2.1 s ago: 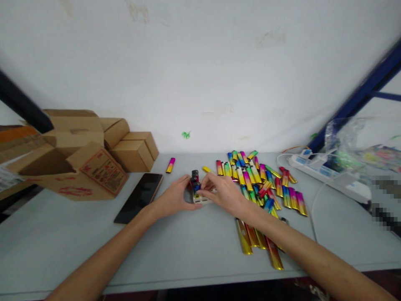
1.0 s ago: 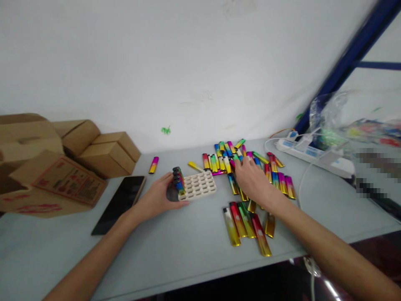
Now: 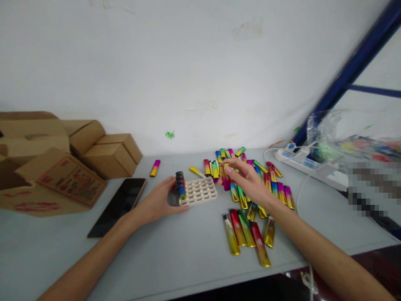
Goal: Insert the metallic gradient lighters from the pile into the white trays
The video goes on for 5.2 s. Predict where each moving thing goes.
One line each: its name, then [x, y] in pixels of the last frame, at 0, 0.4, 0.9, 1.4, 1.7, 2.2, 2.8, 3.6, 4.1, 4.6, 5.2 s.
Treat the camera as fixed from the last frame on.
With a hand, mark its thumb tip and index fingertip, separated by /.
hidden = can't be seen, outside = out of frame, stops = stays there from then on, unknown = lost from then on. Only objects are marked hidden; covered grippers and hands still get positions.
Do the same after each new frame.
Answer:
white slotted tray: [198, 191] [198, 192] [198, 192] [198, 191] [198, 191] [199, 191] [197, 196] [194, 198] [199, 191] stops
magenta-gold gradient lighter: [224, 171] [212, 175] [213, 178] [223, 177] [228, 180] [218, 180] [181, 199] stops
blue-gold gradient lighter: hidden hidden hidden hidden hidden hidden hidden hidden [240, 186] [233, 184] [224, 176]
right hand: [225, 168]/[220, 166] [220, 175]/[222, 168] [216, 184]/[213, 174] [221, 173]/[225, 189] [218, 176]/[229, 189] [215, 178]/[215, 185] [183, 200]/[182, 191] [183, 203]/[184, 199] [231, 189]/[230, 187] [230, 189]/[231, 188] [219, 178]/[223, 183]

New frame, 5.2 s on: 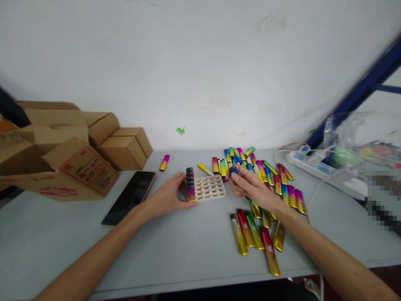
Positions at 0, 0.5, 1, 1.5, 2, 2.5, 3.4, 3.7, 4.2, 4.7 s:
blue-gold gradient lighter: [236, 175] [246, 184] [233, 176] [204, 175] [198, 179] stops
yellow-gold metallic lighter: [205, 169] [205, 169] [205, 169] [205, 169] [205, 169] [205, 169] [201, 171] [221, 158] [229, 172] [234, 168]
right hand: [231, 176]/[234, 182] [234, 178]/[243, 191] [227, 178]/[226, 182] [201, 175]/[202, 175] [197, 179]/[197, 178] [221, 174]/[218, 170] [202, 173]/[205, 170] [219, 160]/[221, 162] [225, 168]/[238, 176] [228, 167]/[237, 181]

